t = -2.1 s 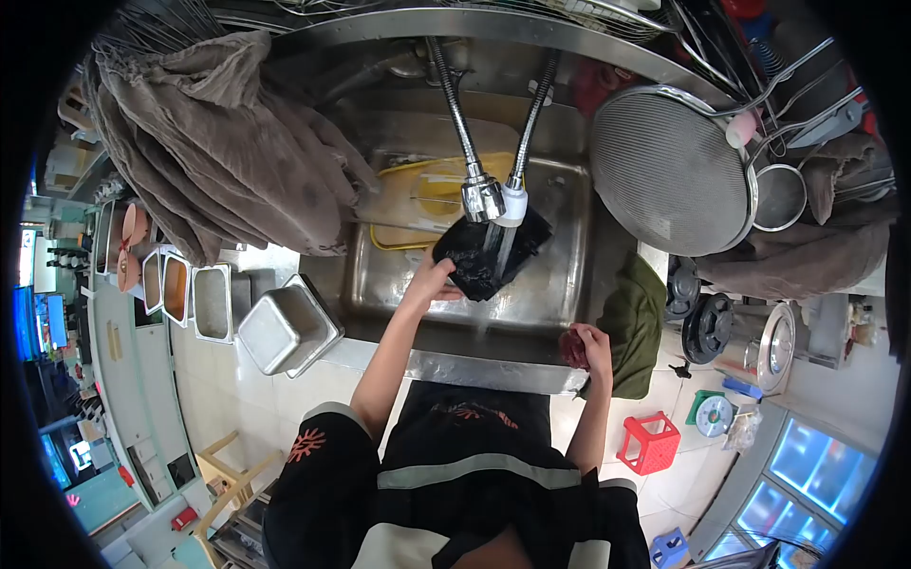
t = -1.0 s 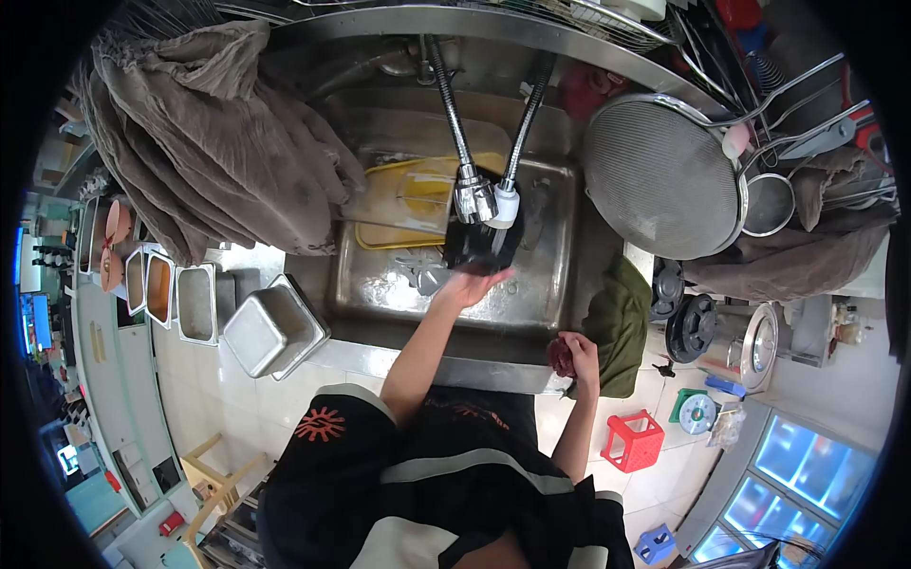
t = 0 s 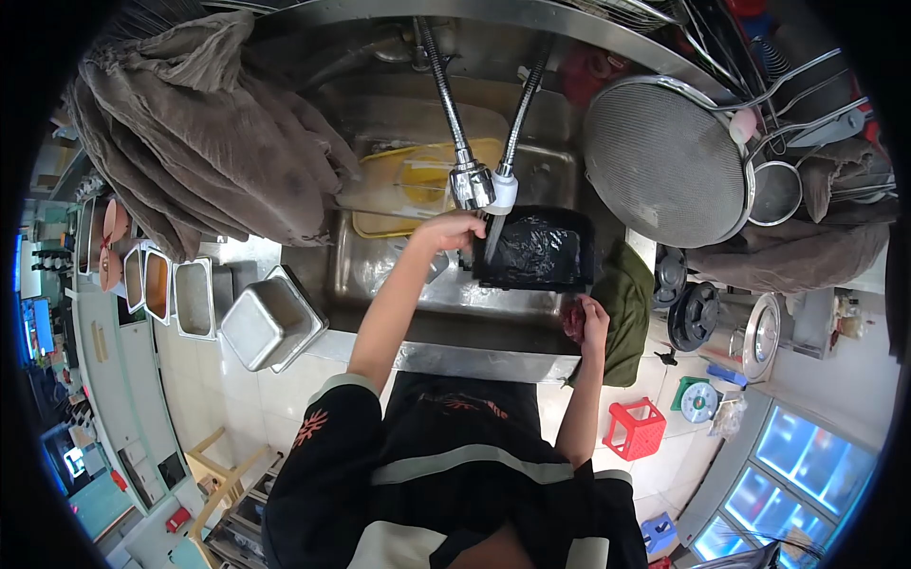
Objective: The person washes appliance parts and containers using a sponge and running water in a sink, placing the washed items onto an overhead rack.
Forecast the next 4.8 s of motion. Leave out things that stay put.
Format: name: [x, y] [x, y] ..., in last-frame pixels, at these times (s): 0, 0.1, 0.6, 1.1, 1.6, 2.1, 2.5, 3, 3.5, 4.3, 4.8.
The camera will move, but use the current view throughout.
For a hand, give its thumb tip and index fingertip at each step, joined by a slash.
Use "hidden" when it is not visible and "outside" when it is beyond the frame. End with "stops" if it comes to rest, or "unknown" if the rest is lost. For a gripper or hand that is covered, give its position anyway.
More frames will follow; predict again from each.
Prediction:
black plastic drip tray: [535, 249] [509, 247] [364, 198] hidden hidden hidden hidden hidden hidden hidden hidden
black plastic drip tray: hidden hidden [482, 253] [482, 253] [482, 253] [494, 264] [503, 273] [549, 282] [583, 274] [569, 246] [546, 269]
dark red sponge: [574, 320] [573, 325] [552, 321] [540, 315] [537, 322] [534, 314] [558, 315] [561, 287] [563, 255] [532, 284] [555, 276]
left hand: [481, 233]/[489, 225] [458, 232]/[467, 221] [308, 241]/[318, 198] unknown
right hand: [586, 299]/[579, 297] [586, 304]/[578, 302] [562, 300]/[555, 300] [549, 299]/[543, 296] [545, 303]/[541, 302] [539, 299]/[535, 295] [573, 298]/[558, 298] [544, 309]/[552, 306] [548, 262]/[579, 240] [519, 300]/[528, 281] [589, 277]/[578, 279]

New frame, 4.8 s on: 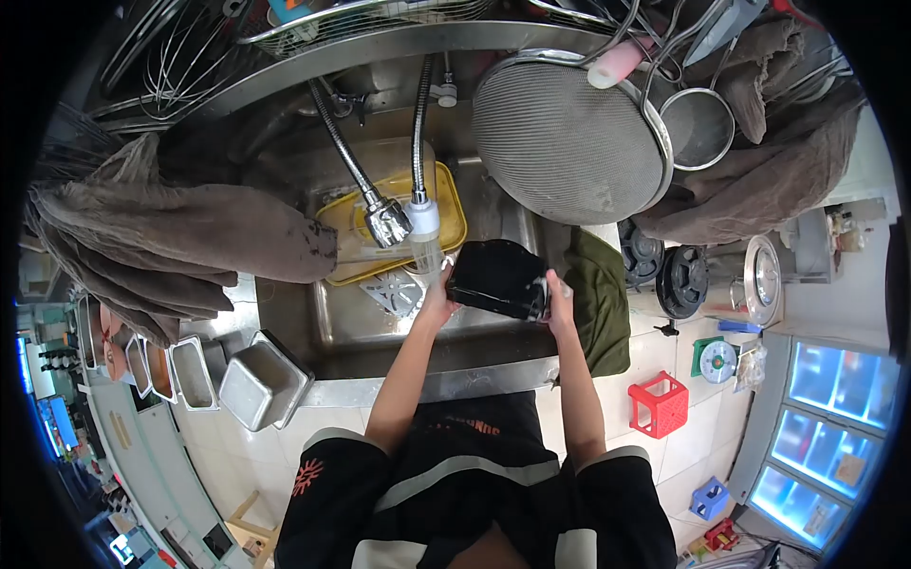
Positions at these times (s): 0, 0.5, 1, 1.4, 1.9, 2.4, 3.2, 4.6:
black plastic drip tray: [498, 279] [494, 278] [498, 287] [482, 284] [495, 252] [482, 270] [480, 263] [466, 263]
dark red sponge: [508, 283] [530, 271] [523, 250] [494, 263] [493, 276] [499, 264] [458, 293] [540, 295]
left hand: [448, 264]/[465, 271] [479, 280]/[484, 278] [495, 304]/[501, 285] [475, 302]/[480, 283] [453, 269]/[455, 287] [456, 275]/[451, 294] [419, 260]/[442, 267] [416, 234]/[428, 232]
right hand: [546, 275]/[538, 279] [542, 263]/[540, 264] [525, 246]/[524, 244] [494, 267]/[496, 262] [474, 279]/[481, 274] [494, 268]/[501, 263] [450, 313]/[456, 305] [552, 284]/[547, 285]

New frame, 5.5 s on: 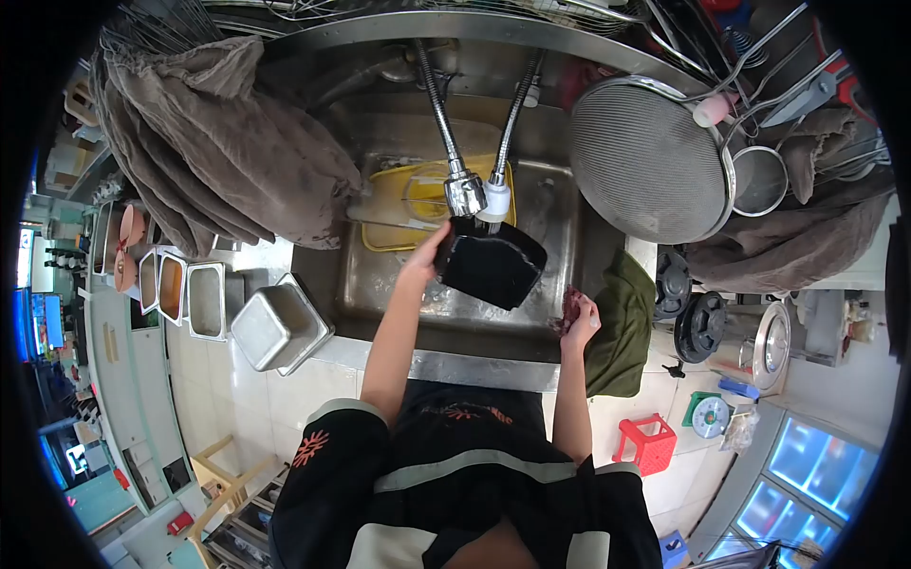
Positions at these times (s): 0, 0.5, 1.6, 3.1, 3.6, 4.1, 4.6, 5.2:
black plastic drip tray: [491, 263] [488, 260] [518, 300] [444, 255] [487, 260] [517, 271] [517, 268] [448, 255]
dark red sponge: [571, 309] [579, 316] [545, 278] [577, 319] [576, 314] [550, 274] [553, 264] [571, 322]
left hand: [447, 221]/[460, 226] [456, 247]/[464, 234] [494, 278]/[491, 296] [389, 220]/[391, 248] [452, 234]/[454, 247] [500, 250]/[488, 262] [501, 252]/[487, 264] [414, 219]/[411, 240]
right hand: [584, 299]/[579, 299] [592, 308]/[588, 306] [537, 279]/[544, 277] [584, 313]/[582, 317] [591, 307]/[588, 309] [550, 276]/[559, 269] [549, 262]/[555, 261] [577, 311]/[577, 311]

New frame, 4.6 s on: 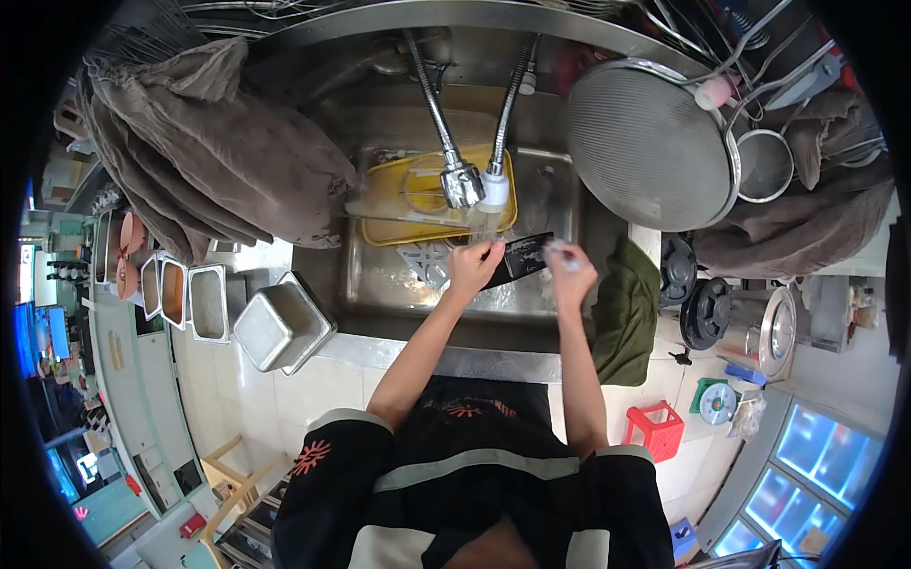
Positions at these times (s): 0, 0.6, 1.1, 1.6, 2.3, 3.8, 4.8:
black plastic drip tray: [518, 259] [448, 248] [495, 242] [444, 221] [508, 256] [528, 235] [456, 242]
dark red sponge: [555, 253] [575, 311] [567, 299] [571, 316] stops
left hand: [501, 243]/[488, 255] [412, 212]/[410, 234] [448, 213]/[470, 217] [400, 227]/[416, 215] [482, 300]/[494, 286] [522, 264]/[526, 236] [435, 283]/[443, 281]
right hand: [551, 252]/[557, 250] [582, 301]/[581, 300] [580, 287]/[576, 283] [588, 301]/[582, 297] [584, 303]/[576, 298] [589, 305]/[583, 300] [590, 306]/[584, 304]

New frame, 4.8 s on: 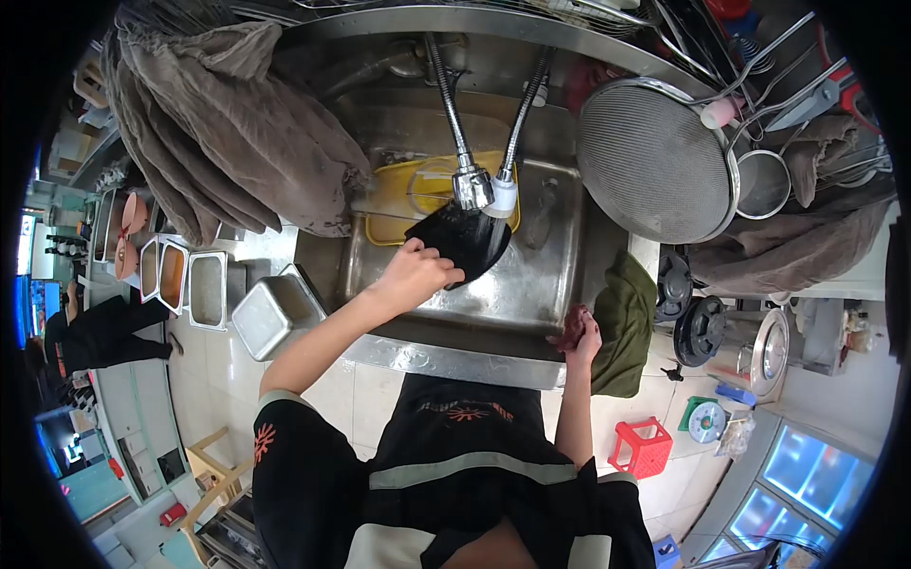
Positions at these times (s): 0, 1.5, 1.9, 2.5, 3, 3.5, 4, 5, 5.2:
black plastic drip tray: [463, 243] outside hidden hidden hidden hidden hidden hidden hidden
slotted metal drip plate: [425, 263] [425, 263] [425, 263] [425, 263] [457, 278] [557, 268] [564, 227] [552, 268] [545, 262]
dark red sponge: [572, 329] [569, 332] [572, 332] [553, 325] [550, 325] [585, 250] [575, 260] [578, 261] [549, 283]
right hand: [588, 315]/[581, 313] [584, 317]/[578, 321] [590, 317]/[580, 316] [566, 311]/[563, 308] [565, 312]/[559, 309] [582, 261]/[601, 244] [574, 267]/[582, 264] [577, 275]/[593, 258] [549, 299]/[556, 289]

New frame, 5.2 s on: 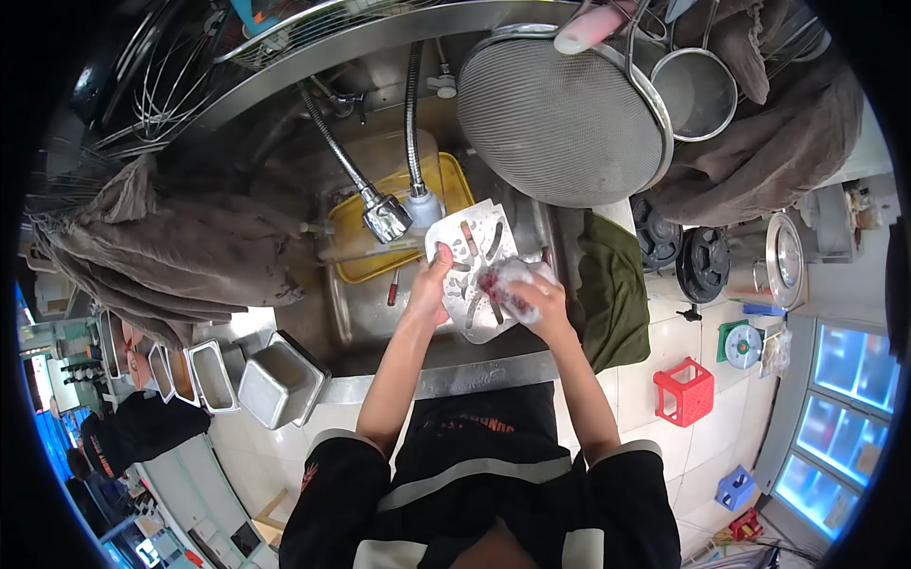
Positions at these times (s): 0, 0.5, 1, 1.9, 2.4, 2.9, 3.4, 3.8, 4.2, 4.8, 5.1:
slotted metal drip plate: [475, 270] [465, 276] [485, 266] [507, 290] [496, 294] [452, 283] [447, 266] [375, 278] [466, 216] [393, 274] [419, 280]
dark red sponge: [501, 283] [499, 303] [547, 268] [519, 261] [553, 256] [563, 277] [572, 293] [577, 304] [574, 299] [559, 301] [563, 302]
left hand: [440, 242]/[464, 233] [434, 250]/[456, 242] [432, 231]/[457, 226] [454, 291]/[494, 283] [454, 279]/[490, 274] [433, 229]/[435, 237] [409, 238]/[418, 234] [326, 281]/[345, 275] [420, 224]/[438, 213] [342, 268]/[366, 261] [394, 283]/[397, 267]
right hand: [507, 299]/[509, 288] [508, 320]/[506, 309] [513, 282]/[524, 266] [509, 266]/[515, 241] [497, 271]/[502, 253] [468, 266]/[471, 246] [562, 273]/[556, 258] [588, 291]/[584, 275] [580, 295]/[580, 279] [565, 292]/[564, 275] [569, 296]/[568, 281]

